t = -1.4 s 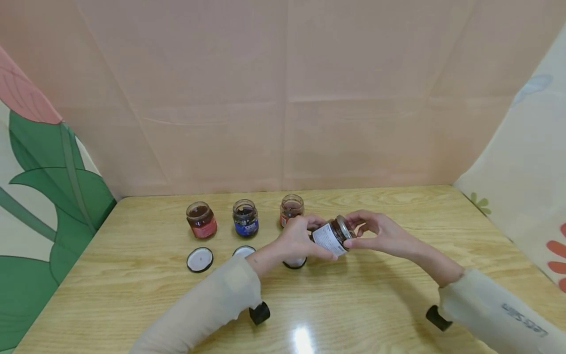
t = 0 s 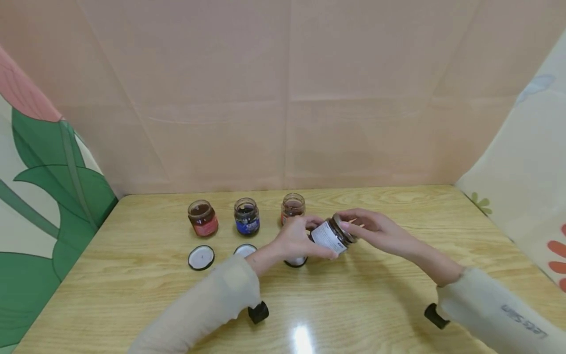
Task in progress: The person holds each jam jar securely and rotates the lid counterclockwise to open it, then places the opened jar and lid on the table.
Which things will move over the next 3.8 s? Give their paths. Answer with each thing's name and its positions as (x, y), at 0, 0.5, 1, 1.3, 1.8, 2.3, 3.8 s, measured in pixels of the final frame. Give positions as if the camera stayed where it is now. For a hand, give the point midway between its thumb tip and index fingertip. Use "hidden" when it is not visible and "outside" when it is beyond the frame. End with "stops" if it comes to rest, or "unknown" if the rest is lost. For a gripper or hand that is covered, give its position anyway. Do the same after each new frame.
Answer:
jam jar with white label: (330, 236) (331, 237) (331, 236) (330, 237) (330, 239) (328, 239) (331, 223)
jam-smeared metal jar lid: (344, 228) (345, 229) (344, 228) (344, 229) (343, 231) (349, 225) (364, 227)
left hand: (342, 240) (343, 240) (342, 239) (342, 240) (342, 242) (339, 242) (341, 224)
right hand: (351, 223) (356, 232) (356, 233) (353, 233) (353, 232) (358, 228) (371, 229)

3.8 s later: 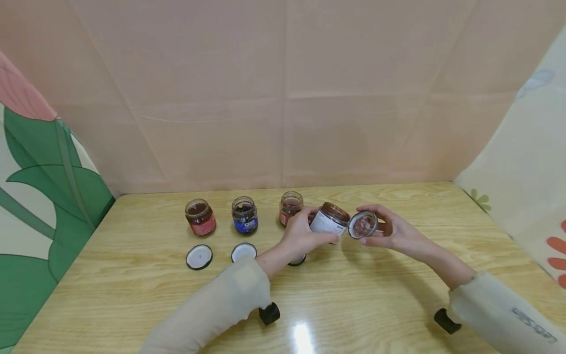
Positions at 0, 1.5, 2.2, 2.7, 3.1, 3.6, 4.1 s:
jam-smeared metal jar lid: (363, 225) (364, 239) (362, 243) (356, 244) (350, 246) (346, 245) (343, 244)
left hand: (340, 222) (347, 219) (349, 215) (349, 214) (347, 215) stops
right hand: (370, 227) (374, 241) (372, 245) (367, 246) (362, 247) (358, 247) (356, 247)

